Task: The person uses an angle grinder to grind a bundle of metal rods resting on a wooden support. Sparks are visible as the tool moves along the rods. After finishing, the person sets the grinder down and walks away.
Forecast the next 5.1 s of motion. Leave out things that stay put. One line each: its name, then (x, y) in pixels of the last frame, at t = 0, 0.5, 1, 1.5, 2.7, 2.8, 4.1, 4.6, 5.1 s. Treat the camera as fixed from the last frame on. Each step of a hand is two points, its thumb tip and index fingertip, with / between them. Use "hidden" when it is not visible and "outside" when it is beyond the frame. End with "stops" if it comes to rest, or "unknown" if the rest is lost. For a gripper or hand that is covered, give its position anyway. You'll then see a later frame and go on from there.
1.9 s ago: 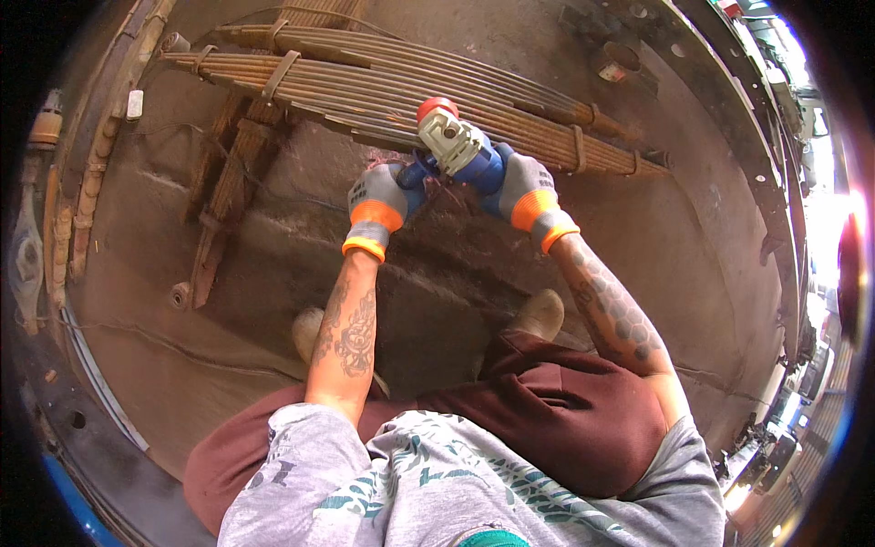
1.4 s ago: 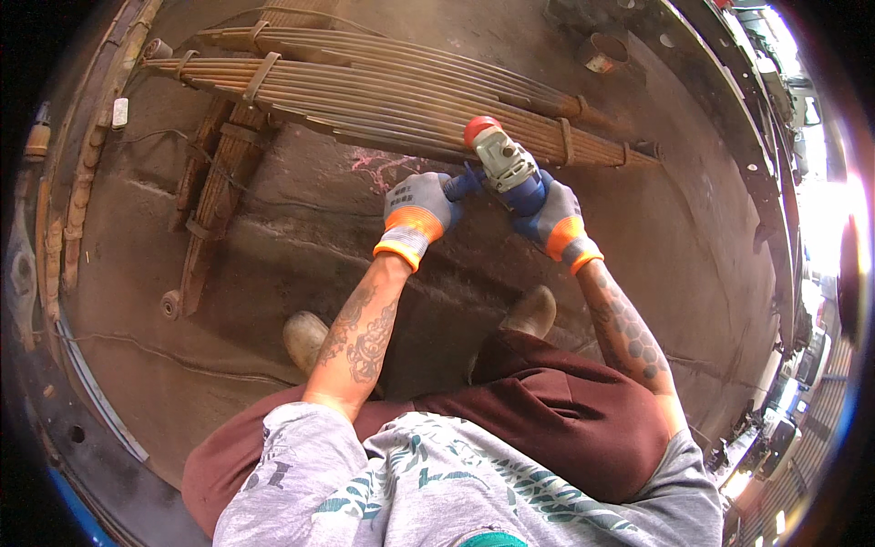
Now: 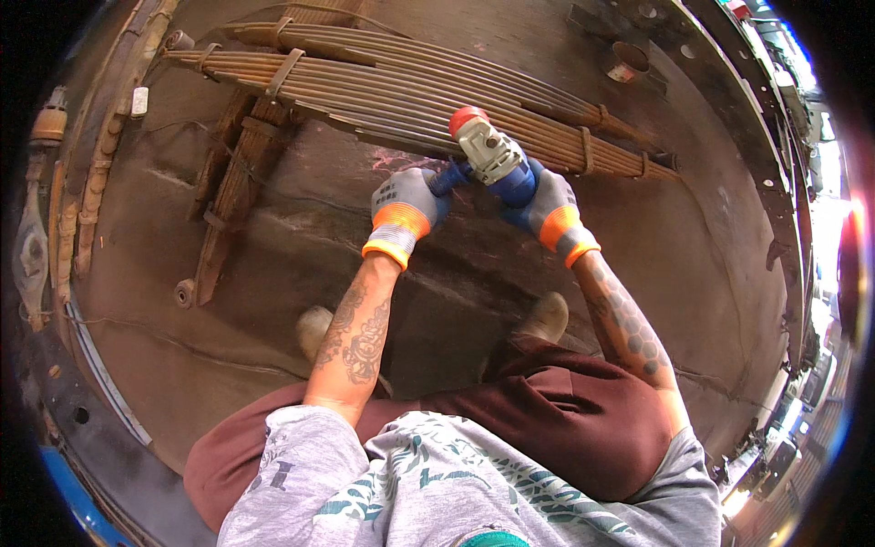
blue and orange angle grinder: (498, 159) (504, 164) (494, 166) (485, 157) (505, 169) (505, 167) (518, 163) (519, 165) (510, 160)
left hand: (453, 176)/(437, 188) (461, 184)/(452, 187) (450, 189)/(438, 196) (442, 188)/(424, 196) (463, 188)/(451, 193) (462, 187)/(450, 192) (476, 182)/(458, 190) (474, 185)/(466, 186) (465, 181)/(455, 184)
right hand: (501, 206)/(515, 172) (511, 205)/(524, 182) (508, 212)/(518, 182) (503, 208)/(511, 169) (512, 210)/(522, 188) (511, 208)/(522, 186) (521, 211)/(535, 176) (520, 203)/(535, 183) (515, 203)/(529, 180)

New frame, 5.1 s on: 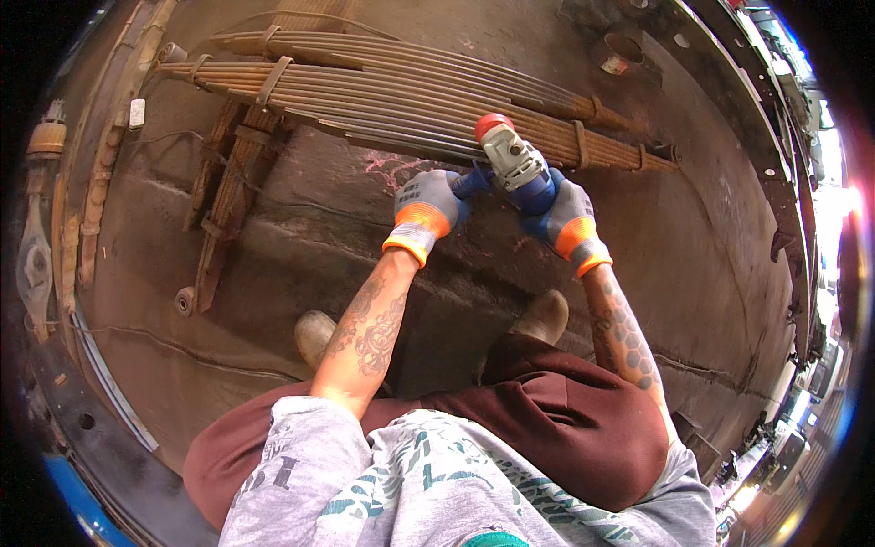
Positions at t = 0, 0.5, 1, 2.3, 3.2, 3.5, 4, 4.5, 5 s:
blue and orange angle grinder: (518, 164) (526, 160) (521, 150) (520, 147) (499, 141) (535, 154) (526, 149) (530, 141) (535, 146)
left hand: (472, 188)/(461, 191) (483, 186)/(471, 184) (480, 166)/(460, 176) (475, 168)/(456, 171) (451, 161)/(434, 159) (493, 166)/(475, 164) (478, 175)/(463, 175) (470, 181)/(447, 184) (481, 173)/(464, 176)
right hand: (525, 210)/(539, 184) (529, 203)/(544, 176) (526, 198)/(539, 170) (525, 198)/(540, 169) (515, 197)/(528, 161) (543, 206)/(555, 175) (550, 202)/(557, 165) (565, 201)/(566, 159) (550, 203)/(560, 155)

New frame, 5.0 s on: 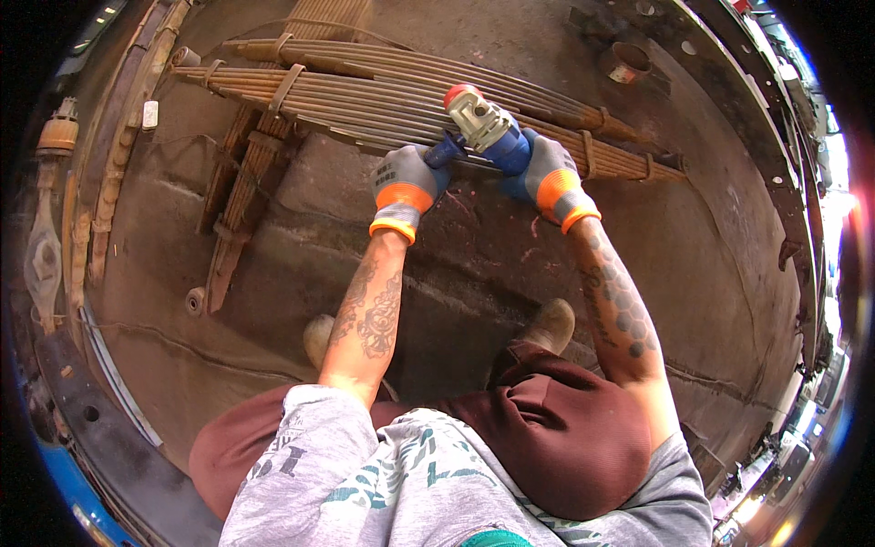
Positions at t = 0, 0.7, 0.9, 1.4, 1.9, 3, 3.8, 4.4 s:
blue and orange angle grinder: (491, 131) (511, 134) (507, 132) (489, 126) (484, 126) (588, 163) (578, 155) (577, 151)
left hand: (445, 155)/(433, 160) (466, 158)/(456, 157) (461, 160)/(452, 158) (447, 159)/(430, 166) (438, 167)/(422, 172) (546, 173)/(515, 178) (536, 164)/(502, 173) (527, 172)/(490, 176)
right hand: (505, 178)/(515, 139) (521, 174)/(526, 146) (518, 171)/(522, 144) (515, 170)/(516, 141) (526, 167)/(524, 142) (586, 212)/(591, 180) (583, 206)/(588, 174) (588, 210)/(590, 172)

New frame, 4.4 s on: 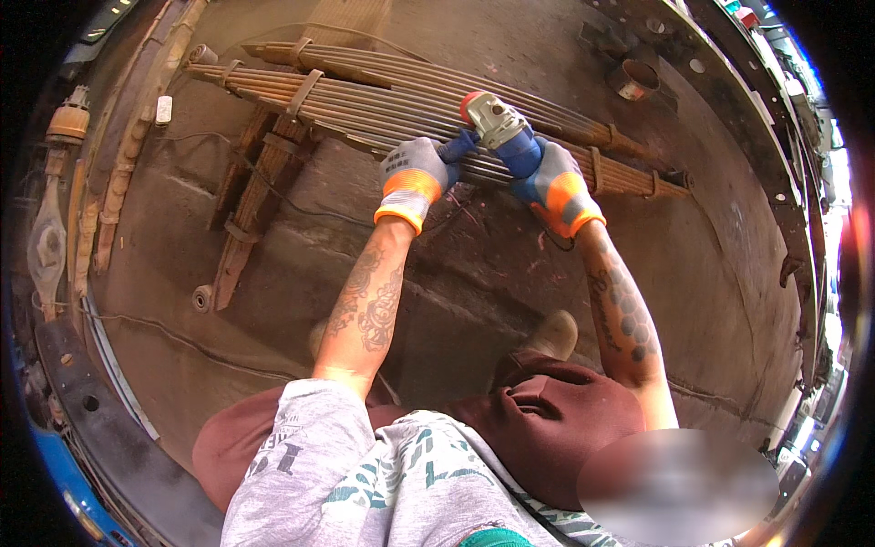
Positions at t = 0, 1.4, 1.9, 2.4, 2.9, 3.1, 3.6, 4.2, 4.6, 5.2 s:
blue and orange angle grinder: (506, 135) (493, 123) (577, 162) (670, 144) (696, 100) (682, 109) (685, 117) (641, 162) (591, 205) (573, 195)
left hand: (463, 152)/(439, 159) (440, 148)/(414, 158) (541, 164)/(506, 177) (600, 100)/(573, 65) (646, 224)/(672, 164) (631, 232)/(666, 169) (635, 220)/(642, 150) (672, 220)/(618, 139) (598, 236)/(568, 166) (622, 239)/(561, 161)
right hand: (517, 182)/(522, 153) (518, 177)/(519, 149) (586, 216)/(588, 188) (641, 173)/(646, 167) (683, 108)/(669, 104) (662, 113)/(649, 110) (650, 134)/(635, 114) (624, 181)/(643, 137) (601, 215)/(628, 151) (591, 211)/(613, 144)

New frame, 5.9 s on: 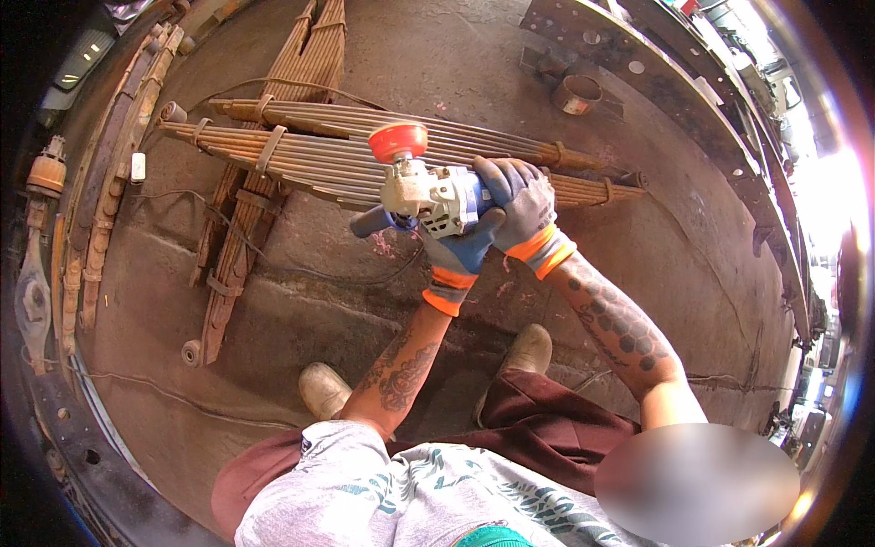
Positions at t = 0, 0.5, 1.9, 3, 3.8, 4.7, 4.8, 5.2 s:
blue and orange angle grinder: (448, 198) (442, 200) (457, 223) (583, 235) (571, 224) (545, 235) (553, 230) (668, 192)
black power cord with plug: (304, 269) (304, 269) (304, 269) (304, 269) (304, 292) (293, 378) (293, 356) (296, 282)
white extension socket: (138, 167) (138, 167) (138, 167) (138, 167) (138, 167) (148, 196) (160, 189) (160, 189)
left hand: (498, 217)/(448, 178) (482, 210)/(448, 182) (513, 244)/(494, 196) (526, 258)/(516, 222) (235, 222)/(217, 229) (340, 406)/(329, 401) (302, 356)/(289, 364) (192, 207)/(178, 218)
right hand: (477, 207)/(477, 162) (472, 207)/(472, 165) (476, 225)/(485, 175) (586, 232)/(566, 223) (585, 234)/(545, 220) (559, 246)/(525, 234) (563, 241)/(537, 231) (662, 171)/(650, 167)

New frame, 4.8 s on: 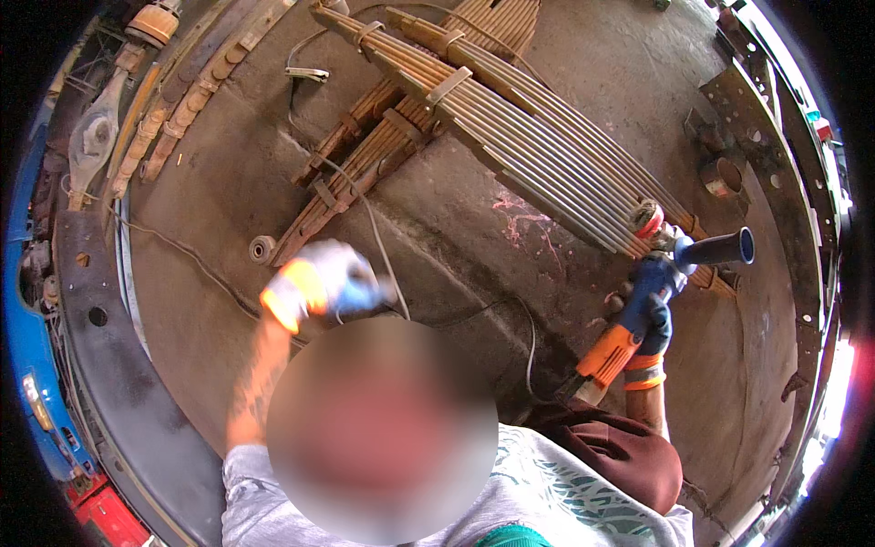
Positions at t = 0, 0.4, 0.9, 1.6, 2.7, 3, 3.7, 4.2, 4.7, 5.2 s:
blue and orange angle grinder: (651, 287) (750, 306) (723, 301) (735, 286) (743, 248) (749, 207) hidden hidden hidden hidden
black power cord with plug: (399, 298) (388, 218) (348, 218) (401, 247) (470, 299) (505, 380) outside hidden hidden hidden
white extension socket: (308, 74) (308, 74) (308, 74) (297, 130) (304, 148) stops
left hand: (385, 295)/(363, 296) (308, 102)/(287, 107) (254, 132)/(258, 142) (287, 144)/(273, 142) (286, 62)/(314, 76) (712, 111)/(698, 124) (320, 540)/(324, 519) unknown
right hand: (655, 301)/(637, 280) (753, 287)/(745, 278) (731, 293)/(716, 294) (742, 283)/(735, 267) (753, 240)/(728, 228) (742, 206)/(708, 194) unknown

